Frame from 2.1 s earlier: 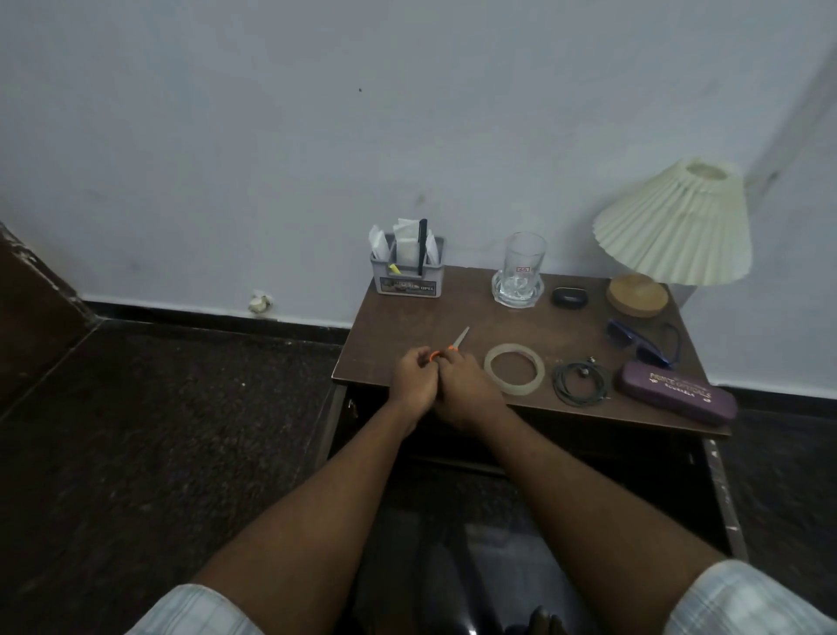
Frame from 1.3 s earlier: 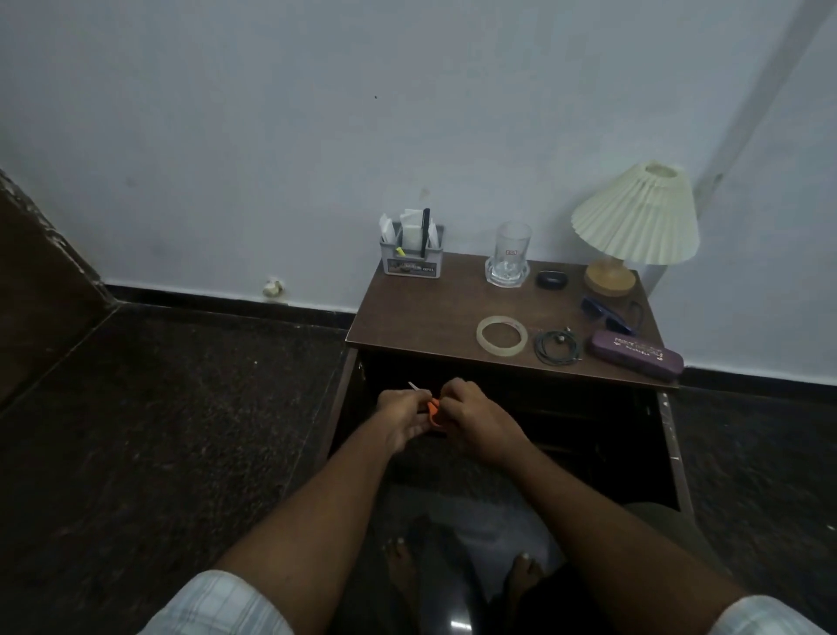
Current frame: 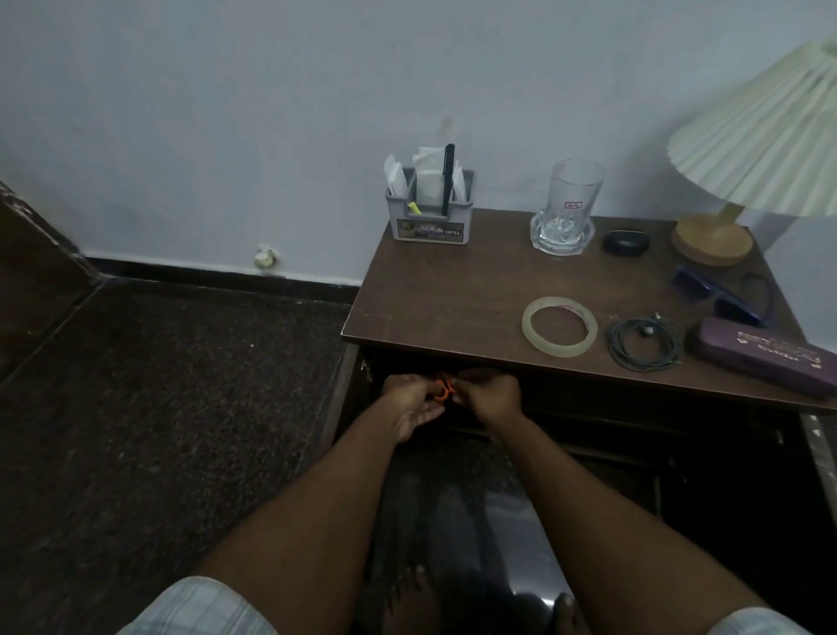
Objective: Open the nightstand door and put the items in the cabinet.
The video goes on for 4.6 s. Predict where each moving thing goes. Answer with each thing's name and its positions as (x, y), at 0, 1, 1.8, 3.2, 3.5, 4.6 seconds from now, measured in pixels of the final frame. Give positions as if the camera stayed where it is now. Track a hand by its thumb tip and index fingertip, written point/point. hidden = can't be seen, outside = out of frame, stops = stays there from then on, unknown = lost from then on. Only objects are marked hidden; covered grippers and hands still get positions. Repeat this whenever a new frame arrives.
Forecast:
clear tape roll: (560, 326) (560, 326) (560, 326) (540, 324) (520, 350) (485, 375)
left hand: (441, 390)/(438, 380) (417, 350)/(422, 352) (483, 387)/(495, 395) (515, 328)/(503, 321) (494, 349)/(489, 341) (470, 389)/(458, 377)
right hand: (451, 384)/(457, 383) (437, 357)/(433, 357) (490, 407)/(489, 421) (573, 320)/(583, 302) (552, 356)/(558, 347) (499, 392)/(504, 387)

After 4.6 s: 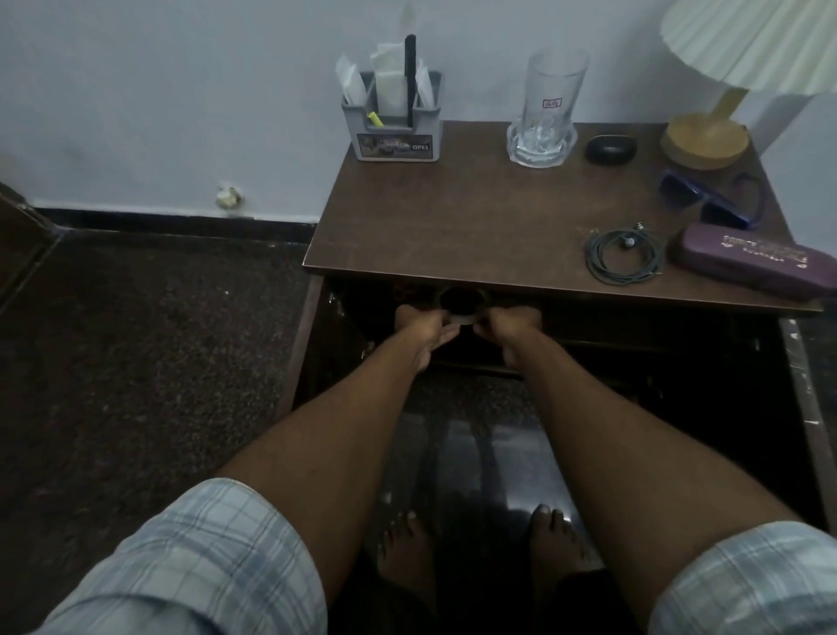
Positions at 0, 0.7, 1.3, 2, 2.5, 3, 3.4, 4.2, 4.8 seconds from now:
coiled dark earphone cable: (623, 255) (623, 255) (623, 255) (623, 255) (623, 255) (611, 260) (593, 283) (579, 296) (577, 316)
left hand: (447, 319)/(434, 308) (441, 311)/(437, 305) (440, 306)/(437, 302) (514, 351)/(523, 345) (571, 319)/(570, 319) (580, 295)/(569, 308) (576, 286)/(577, 302) (572, 271)/(585, 291) (549, 290)/(593, 299)
right hand: (476, 320)/(482, 315) (481, 301)/(482, 308) (477, 306)/(476, 312) (542, 321)/(535, 330) (631, 257)/(658, 267) (628, 261)/(648, 269) (619, 279)/(635, 277) (602, 291)/(616, 288) (597, 316)/(606, 303)

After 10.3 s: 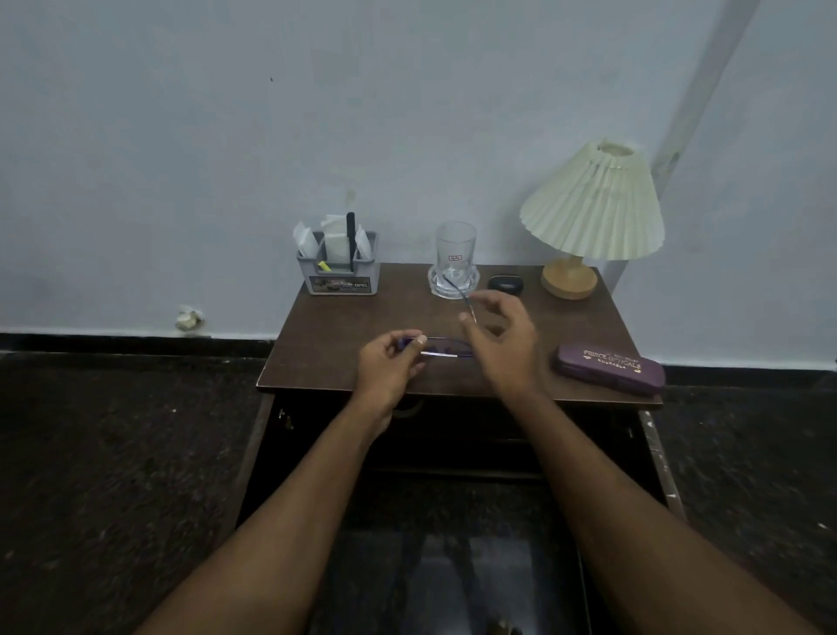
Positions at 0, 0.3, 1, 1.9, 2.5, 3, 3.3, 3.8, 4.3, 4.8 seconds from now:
blue sunglasses: (441, 347) (449, 346) (459, 348) (453, 327) (432, 351) (427, 357) stops
purple glasses case: (608, 368) (608, 368) (608, 368) (608, 368) (608, 368) (608, 368) (608, 368) (608, 368) (606, 365) (536, 366)
left hand: (423, 341)/(424, 338) (433, 347)/(432, 335) (450, 352)/(448, 341) (428, 335)/(425, 333) (397, 351)/(394, 346) (391, 358)/(391, 350) (394, 362)/(386, 347) (560, 384)/(560, 361) (575, 390)/(542, 345) (529, 387)/(494, 342)
right hand: (464, 316)/(470, 298) (480, 325)/(473, 318) (467, 344)/(462, 312) (482, 309)/(474, 323) (466, 346)/(470, 343) (462, 351)/(462, 357) (462, 355)/(462, 359) (557, 337)/(558, 327) (602, 392)/(612, 349) (546, 390)/(545, 354)

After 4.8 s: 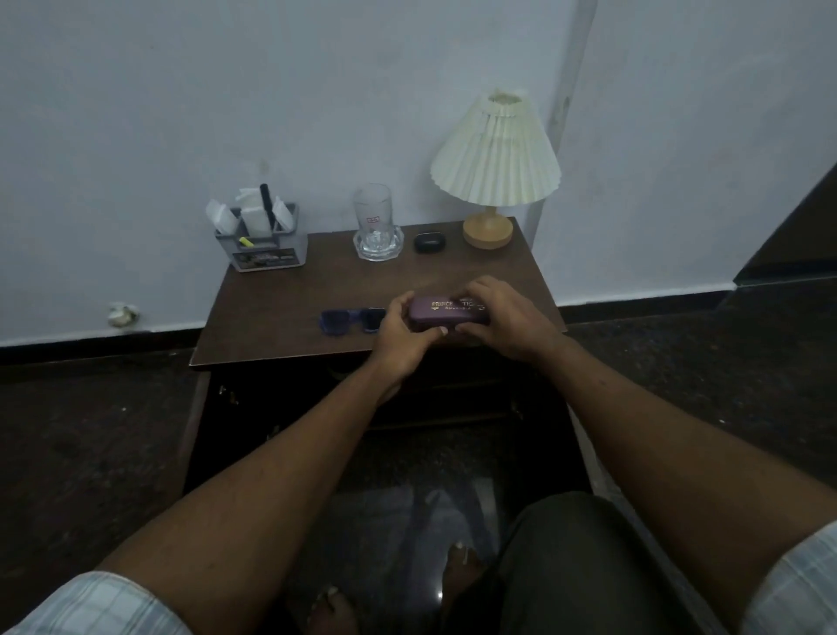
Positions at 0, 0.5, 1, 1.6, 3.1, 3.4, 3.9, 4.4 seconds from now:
blue sunglasses: (354, 319) (354, 319) (354, 319) (354, 319) (354, 297) (348, 305) (349, 356) (354, 370)
purple glasses case: (450, 310) (359, 343) (373, 344) (382, 368) (383, 364) (379, 358) (364, 357) (374, 344)
left hand: (445, 330)/(414, 295) (332, 362)/(316, 343) (346, 366)/(342, 338) (346, 409)/(323, 333) (345, 408)/(323, 336) (346, 406)/(320, 332) (341, 403)/(312, 329) (340, 395)/(312, 325)
right hand: (460, 331)/(457, 299) (349, 365)/(345, 336) (360, 359)/(356, 335) (365, 338)/(363, 334) (357, 299)/(360, 294) (351, 308)/(351, 300) (350, 361)/(346, 347) (358, 370)/(350, 353)

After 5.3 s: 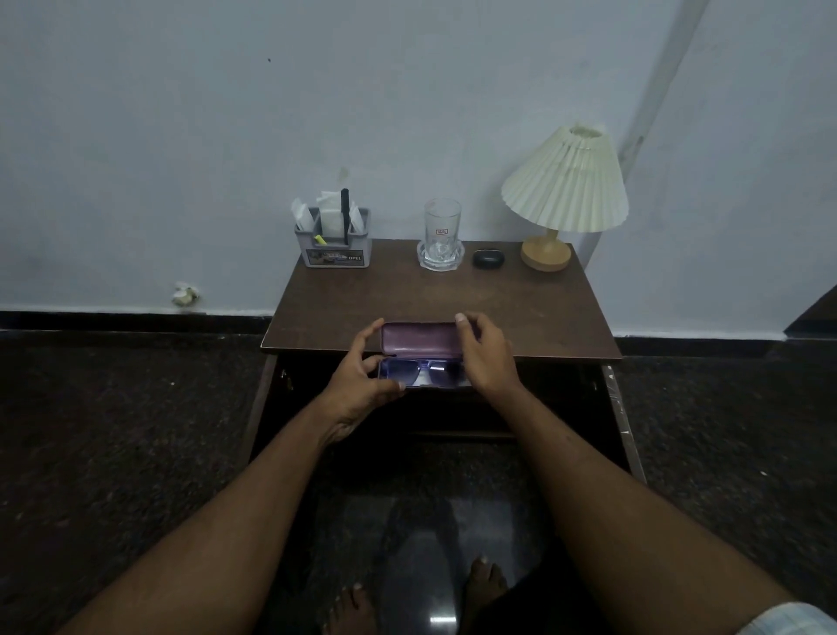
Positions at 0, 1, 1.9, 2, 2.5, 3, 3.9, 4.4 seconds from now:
purple glasses case: (424, 356) (415, 355) (413, 348) (414, 347) (415, 342) (417, 347) (488, 425) (507, 386)
left hand: (405, 393)/(390, 323) (399, 373)/(398, 339) (392, 347)/(380, 323) (392, 346)/(381, 323) (385, 335)/(385, 329) (385, 334)/(390, 337) (457, 427)/(446, 412) (504, 406)/(500, 396)
right hand: (460, 315)/(458, 319) (459, 340)/(442, 338) (437, 347)/(438, 331) (436, 348)/(439, 330) (442, 325)/(446, 329) (443, 320)/(446, 337) (520, 423)/(524, 429) (511, 399)/(515, 401)

